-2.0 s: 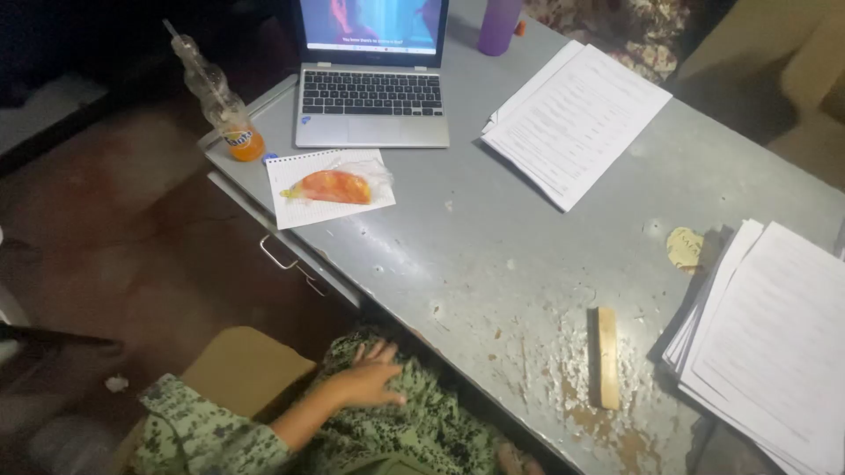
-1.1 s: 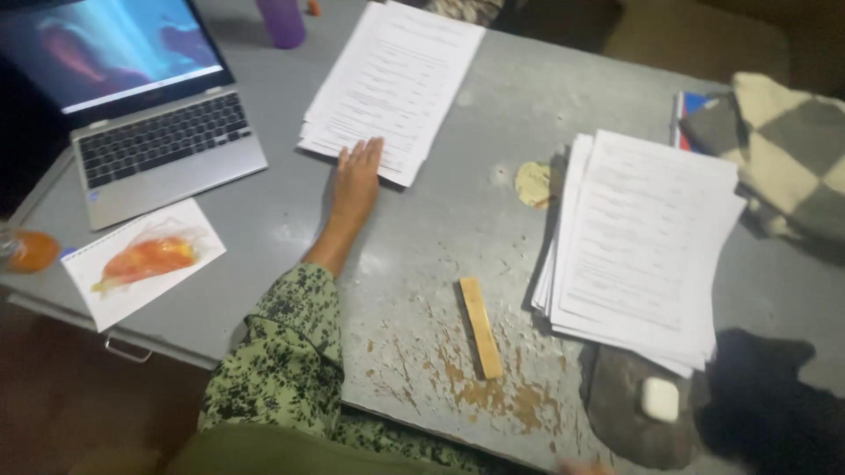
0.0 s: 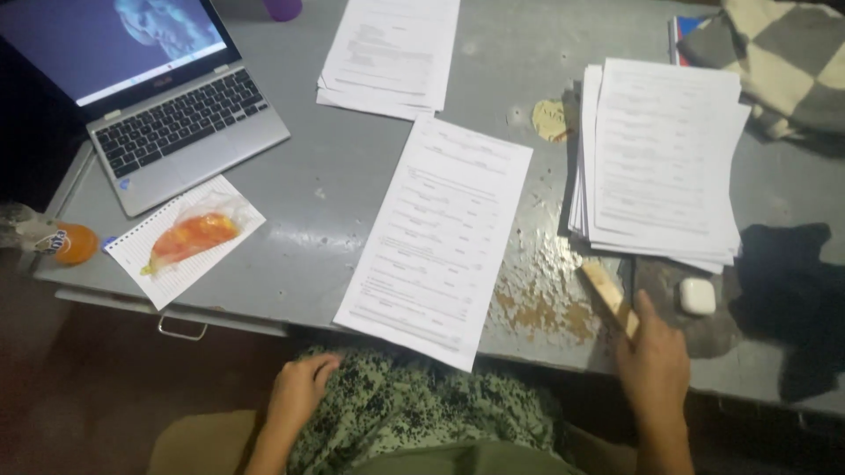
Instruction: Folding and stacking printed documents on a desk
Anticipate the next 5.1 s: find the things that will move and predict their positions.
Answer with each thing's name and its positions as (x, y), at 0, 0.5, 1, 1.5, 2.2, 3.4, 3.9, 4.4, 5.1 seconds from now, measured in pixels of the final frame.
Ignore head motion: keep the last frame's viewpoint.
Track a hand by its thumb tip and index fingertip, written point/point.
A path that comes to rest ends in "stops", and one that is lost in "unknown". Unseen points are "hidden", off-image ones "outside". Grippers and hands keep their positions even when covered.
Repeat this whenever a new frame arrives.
large folded printed sheet: (437, 237) (437, 237) (439, 237) (439, 235) (457, 272) (418, 273) (413, 272) (417, 268) (435, 264)
thick stack of printed papers: (660, 161) (660, 161) (660, 161) (660, 161) (660, 161) (660, 161) (664, 165) (674, 167) (696, 171)
left hand: (337, 367)/(343, 361) (339, 389)/(332, 370) (424, 359)/(445, 324) (427, 340)/(438, 339) (397, 300)/(389, 306) (279, 355)/(284, 357) (415, 378)/(421, 339) (442, 391)/(442, 326) (459, 370)/(461, 317)
right hand: (617, 332)/(642, 294) (574, 333)/(582, 302) (497, 391)/(461, 366) (472, 433)/(454, 411) (543, 331)/(541, 315) (461, 309)/(469, 254) (544, 218)/(568, 186) (576, 217)/(599, 182) (556, 199)/(583, 164)

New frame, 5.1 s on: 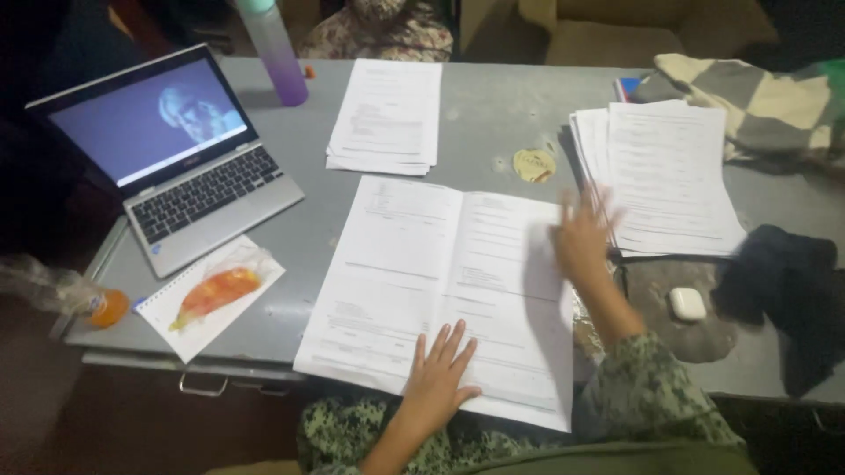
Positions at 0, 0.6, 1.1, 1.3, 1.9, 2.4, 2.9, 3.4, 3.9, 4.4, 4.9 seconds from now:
large folded printed sheet: (445, 294) (447, 296) (455, 266) (465, 258) (456, 266) (463, 262) (461, 270) (459, 264) (460, 266) (464, 265) (472, 270)
left hand: (480, 391)/(475, 340) (476, 371)/(472, 329) (467, 367)/(472, 333) (471, 340)/(479, 302) (498, 258)/(470, 222) (465, 317)/(451, 294) (444, 391)/(440, 371) (461, 389)/(456, 352) (457, 390)/(453, 356) (440, 365)/(438, 342) (437, 369)/(435, 342)
right hand: (546, 227)/(563, 195) (485, 279)/(457, 265) (510, 152)/(493, 147) (516, 136)/(499, 130) (520, 198)/(490, 175) (486, 327)/(467, 310) (485, 338)/(466, 323) (476, 345)/(464, 328) (475, 348)/(469, 340) (474, 346)/(469, 342) (470, 352)/(470, 340)

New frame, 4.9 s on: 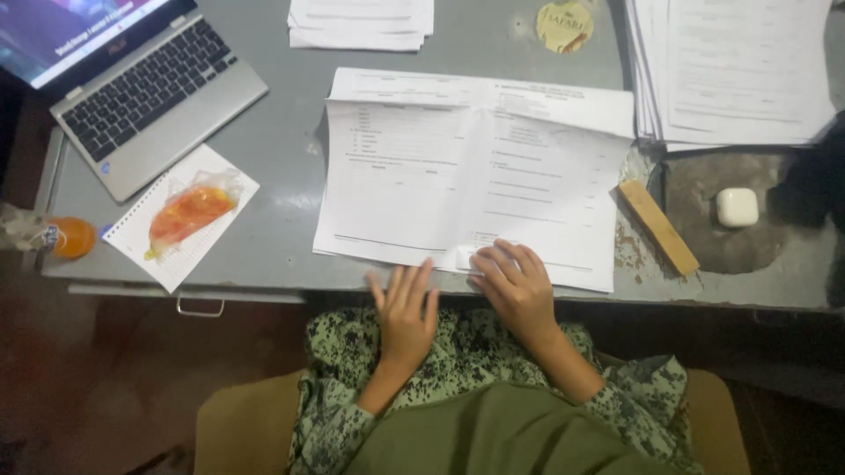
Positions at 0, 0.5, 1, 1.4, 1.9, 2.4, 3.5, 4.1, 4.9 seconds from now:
left hand: (436, 290)/(433, 263) (456, 297)/(455, 268) (451, 299)/(450, 273) (449, 298)/(453, 274) (443, 298)/(450, 274) stops
right hand: (471, 274)/(471, 261) (461, 273)/(462, 254) (465, 260)/(458, 243) (464, 262)/(458, 249) (461, 270)/(460, 267) (471, 274)/(464, 266) (475, 274)/(473, 273) stops

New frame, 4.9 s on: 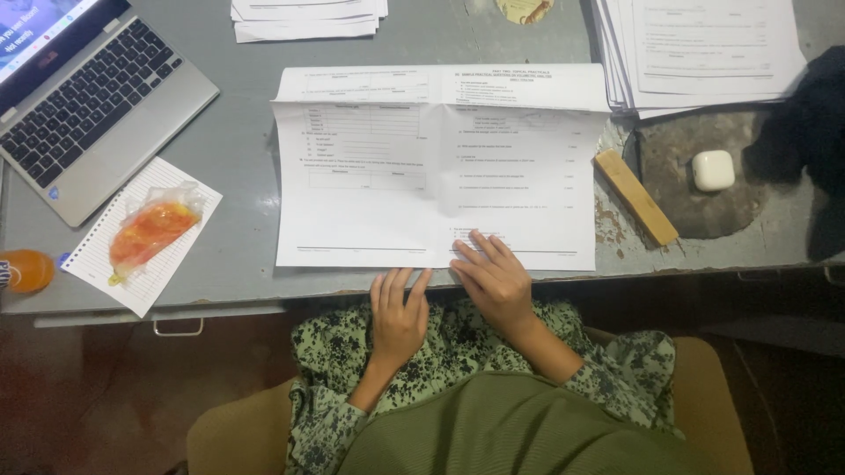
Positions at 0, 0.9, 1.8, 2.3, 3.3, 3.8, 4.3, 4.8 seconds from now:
large folded printed sheet: (440, 165) (444, 167) (448, 168) (449, 173) (439, 154) (423, 181) stops
left hand: (419, 293)/(430, 271) (421, 296)/(423, 281) (439, 290)/(430, 259) (436, 257)/(435, 237) (394, 242)/(402, 208) (353, 292)/(385, 295) (379, 277)/(395, 283) (371, 231)/(370, 230)
right hand: (452, 263)/(450, 262) (457, 271)/(453, 263) (443, 255)/(434, 241) (437, 253)/(425, 224) (438, 225)/(402, 198) (394, 256)/(377, 226) (394, 257)/(383, 235) (390, 245)/(378, 225)

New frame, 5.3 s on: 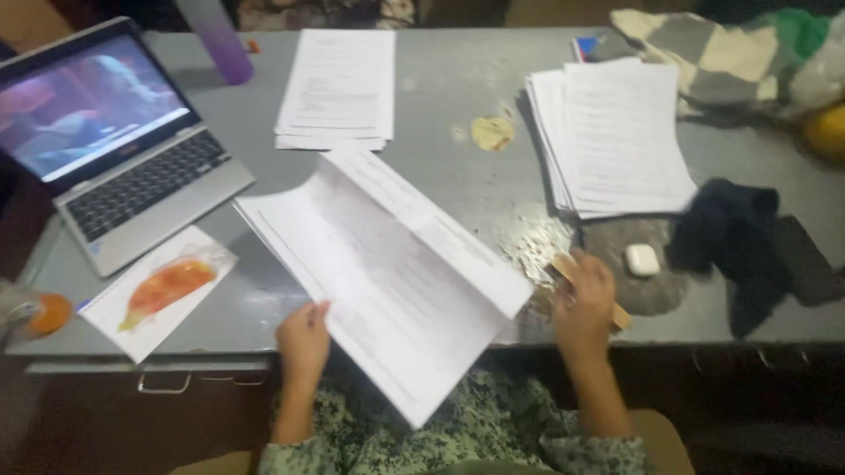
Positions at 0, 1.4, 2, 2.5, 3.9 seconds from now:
large folded printed sheet: (385, 277) (419, 252) (417, 248) (413, 243) (424, 247)
flat wooden stick: (590, 290) (616, 257) stops
left hand: (326, 307)/(324, 307) (348, 243)/(342, 243) (343, 250)/(333, 245) (343, 248)/(332, 242) (349, 252)/(340, 245)
right hand: (553, 283)/(558, 265) (401, 302)/(387, 246) (406, 307)/(390, 247) (404, 305)/(390, 243) (419, 300)/(393, 244)

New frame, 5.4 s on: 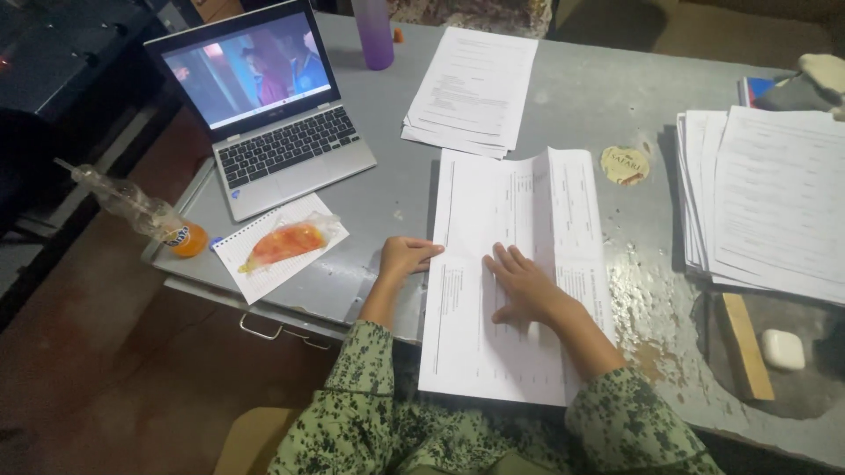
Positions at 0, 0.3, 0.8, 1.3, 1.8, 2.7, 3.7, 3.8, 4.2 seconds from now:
large folded printed sheet: (515, 273) (513, 274) (521, 279) (517, 278) (518, 276) (520, 272) (515, 231) (512, 231) (507, 230)
left hand: (443, 251)/(432, 245) (445, 252)/(432, 246) (443, 251)/(429, 243) (442, 250)/(427, 243) (441, 250)/(425, 243) (439, 252)/(428, 243) (446, 203)/(435, 197) stops
right hand: (497, 325)/(484, 258) (494, 325)/(487, 261) (490, 307)/(528, 272) (535, 298)/(570, 274) (545, 294)/(586, 274) (560, 291)/(572, 266) (550, 260)/(565, 234) (550, 258)/(564, 233) (551, 255)/(556, 231)

